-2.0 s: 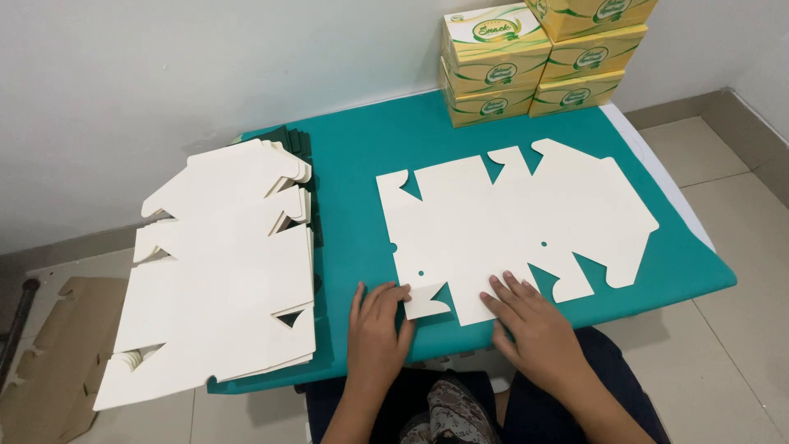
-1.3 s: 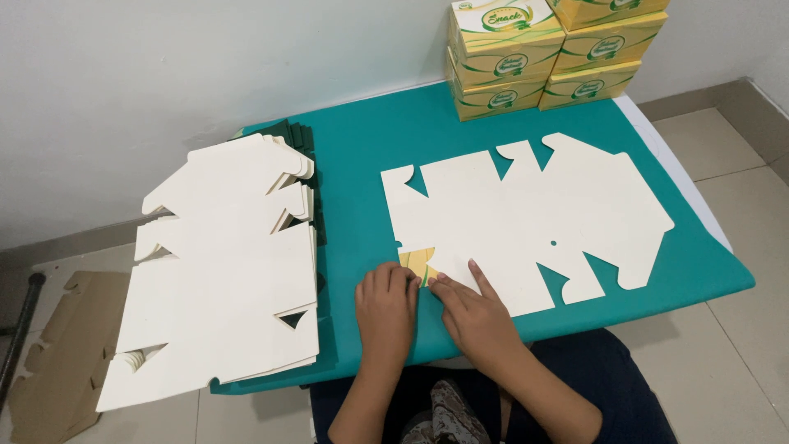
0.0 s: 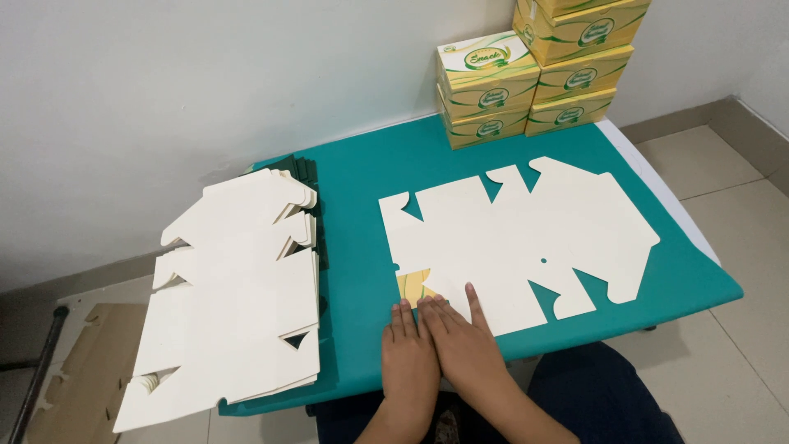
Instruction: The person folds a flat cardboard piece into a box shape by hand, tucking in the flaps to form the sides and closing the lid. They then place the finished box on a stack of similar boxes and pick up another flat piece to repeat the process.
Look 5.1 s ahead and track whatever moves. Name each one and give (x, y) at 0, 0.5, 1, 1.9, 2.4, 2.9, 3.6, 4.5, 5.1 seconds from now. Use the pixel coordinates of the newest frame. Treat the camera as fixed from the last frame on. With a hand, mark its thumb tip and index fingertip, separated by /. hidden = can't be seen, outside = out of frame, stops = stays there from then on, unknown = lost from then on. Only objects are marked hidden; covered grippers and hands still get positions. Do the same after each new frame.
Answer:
left hand: (431, 338)/(420, 303) (477, 351)/(439, 298) (489, 348)/(453, 291) (491, 372)/(451, 296) (484, 366)/(449, 295) (480, 380)/(451, 305) (510, 359)/(460, 293) (519, 352)/(461, 284) (518, 351)/(462, 285)
right hand: (428, 334)/(421, 303) (494, 341)/(486, 301) (472, 260)/(484, 236) (468, 268)/(471, 252) (470, 273)/(471, 254) (472, 270)/(472, 257) (479, 311)/(473, 283) (501, 298)/(493, 284) (518, 293)/(512, 281)

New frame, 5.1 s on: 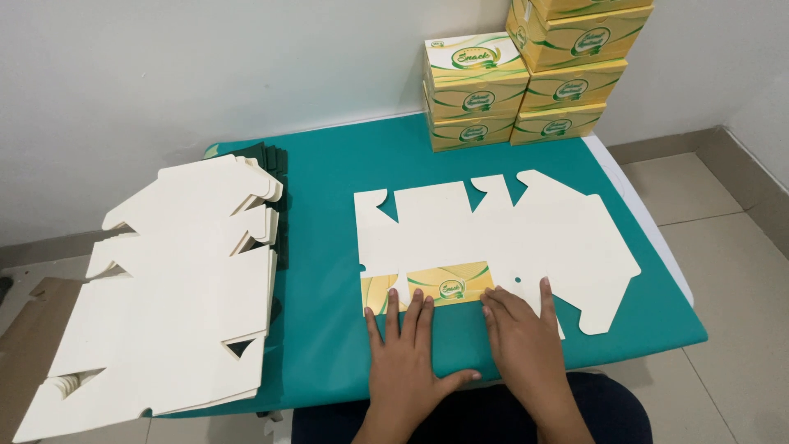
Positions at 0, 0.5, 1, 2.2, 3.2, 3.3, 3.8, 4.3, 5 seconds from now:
white and yellow cardboard box blank: (489, 249) (494, 247) (496, 245) (496, 246) (455, 258) (455, 257) (449, 252) stops
left hand: (481, 372)/(428, 297) (511, 349)/(498, 292) (528, 348)/(503, 289) (524, 352)/(506, 295) (475, 355)/(453, 313) (499, 366)/(471, 328) (550, 389)/(501, 309) (548, 392)/(497, 306) (541, 405)/(498, 307)
right hand: (486, 310)/(482, 296) (502, 338)/(496, 311) (544, 298)/(578, 276) (536, 312)/(529, 293) (534, 365)/(545, 301) (533, 373)/(545, 301) (532, 302)/(566, 262) (532, 309)/(523, 294) (513, 325)/(504, 307)

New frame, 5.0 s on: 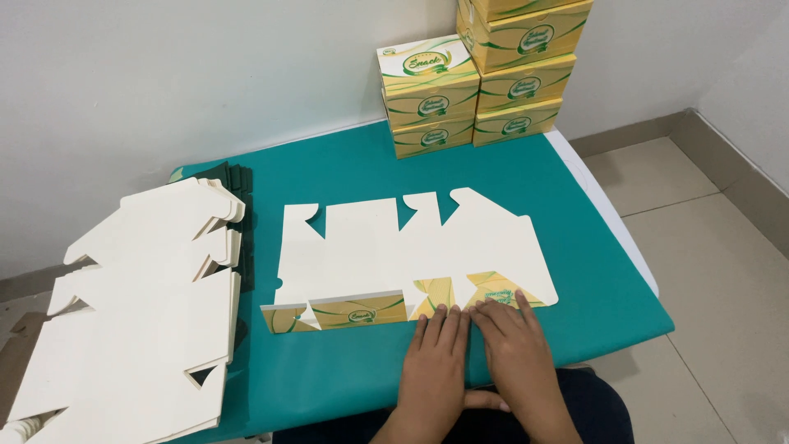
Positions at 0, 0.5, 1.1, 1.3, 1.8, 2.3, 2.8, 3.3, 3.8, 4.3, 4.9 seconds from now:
white and yellow cardboard box blank: (412, 260) (410, 260) (396, 270) (394, 268) (367, 278) (363, 270) (360, 268) (359, 265) (360, 268) (408, 326) (440, 323)
left hand: (511, 410)/(466, 312) (509, 411)/(466, 310) (501, 413)/(463, 332) (477, 421)/(434, 341) (381, 412)/(366, 375) (354, 399)/(351, 391) (354, 400)/(352, 392) (351, 402)/(350, 391) (353, 399)/(352, 393) outside/(305, 437) (297, 323)/(305, 305)
right hand: (480, 330)/(470, 312) (541, 310)/(526, 293) (519, 361)/(504, 366) (501, 369)/(487, 341) (393, 404)/(382, 402) (368, 407)/(358, 386) (394, 388)/(392, 378) (354, 420)/(348, 404) (411, 395)/(405, 393) (469, 423)/(459, 407) (446, 424)/(464, 387)

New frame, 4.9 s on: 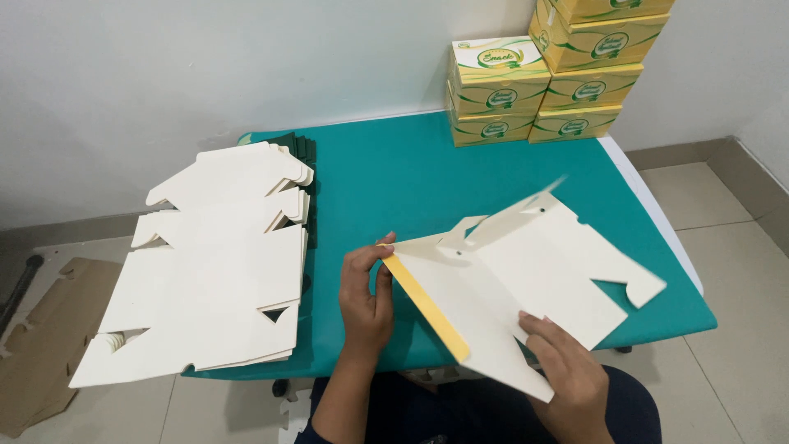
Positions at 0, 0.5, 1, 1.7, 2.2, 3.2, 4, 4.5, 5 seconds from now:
white and yellow cardboard box blank: (515, 280) (533, 263) (527, 262) (529, 264) (530, 263) (525, 257) (522, 248) stops
left hand: (383, 267)/(392, 252) (418, 301)/(412, 280) (412, 315)/(413, 306) (429, 340)/(413, 306) (432, 339)/(410, 305) (470, 335)/(440, 271) (498, 361)/(457, 272) (499, 361)/(474, 279) (503, 360)/(473, 281)
right hand: (513, 370)/(527, 343) (490, 333)/(475, 306) (423, 320)/(419, 306) (437, 313)/(432, 301) (450, 323)/(447, 301) (458, 328)/(453, 285) (490, 280)/(515, 263) (481, 289)/(479, 280) (490, 313)/(493, 287)

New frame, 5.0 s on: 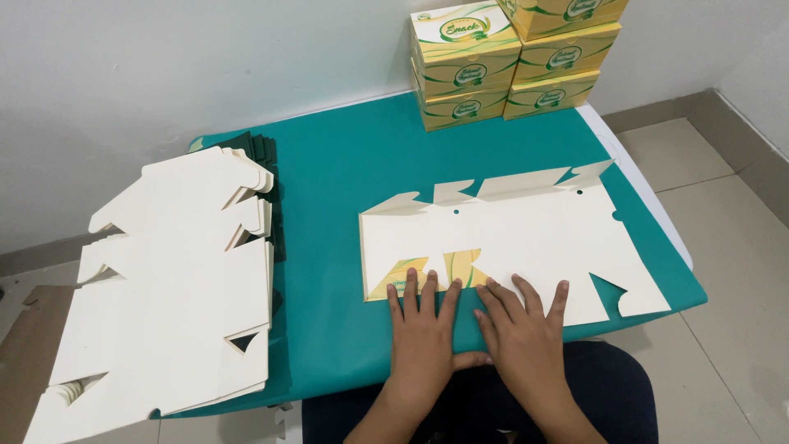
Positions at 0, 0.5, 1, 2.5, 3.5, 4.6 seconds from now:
left hand: (496, 360)/(458, 281) (493, 357)/(460, 282) (506, 344)/(490, 295) (529, 347)/(504, 276) (516, 337)/(499, 277) (620, 327)/(599, 274)
right hand: (478, 315)/(479, 287) (483, 312)/(478, 281) (490, 322)/(489, 289) (524, 276)/(523, 250) (517, 299)/(513, 280) (653, 335)/(654, 307)

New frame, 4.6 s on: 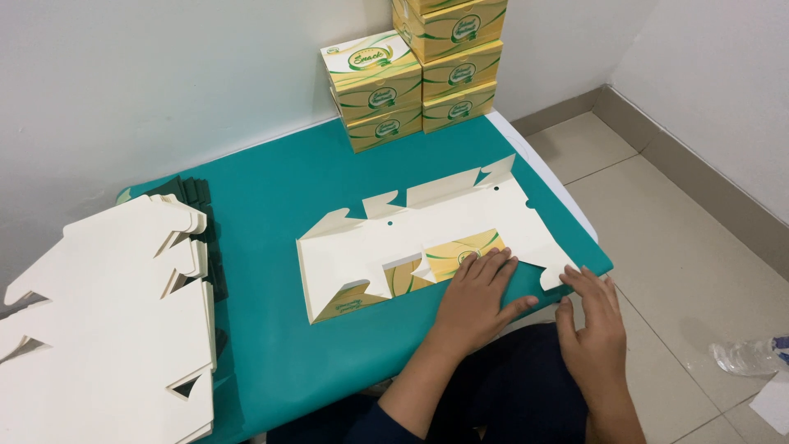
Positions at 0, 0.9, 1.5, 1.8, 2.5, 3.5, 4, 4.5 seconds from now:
white and yellow cardboard box blank: (429, 242) (424, 235) (423, 233) (419, 235) (381, 222) (374, 223) stops
left hand: (535, 300)/(516, 257) (536, 310)/(513, 255) (538, 307)/(514, 252) (518, 282)/(511, 258) (431, 243)/(436, 232) (424, 239)/(430, 233) (434, 244)/(428, 238) (434, 243)/(423, 239)
right hand: (566, 303)/(562, 277) (519, 264)/(523, 241) (511, 196)/(510, 158) (504, 210)/(502, 184) (479, 227)/(468, 211) (470, 227)/(454, 221) (464, 236)/(445, 228) (462, 234)/(449, 228)

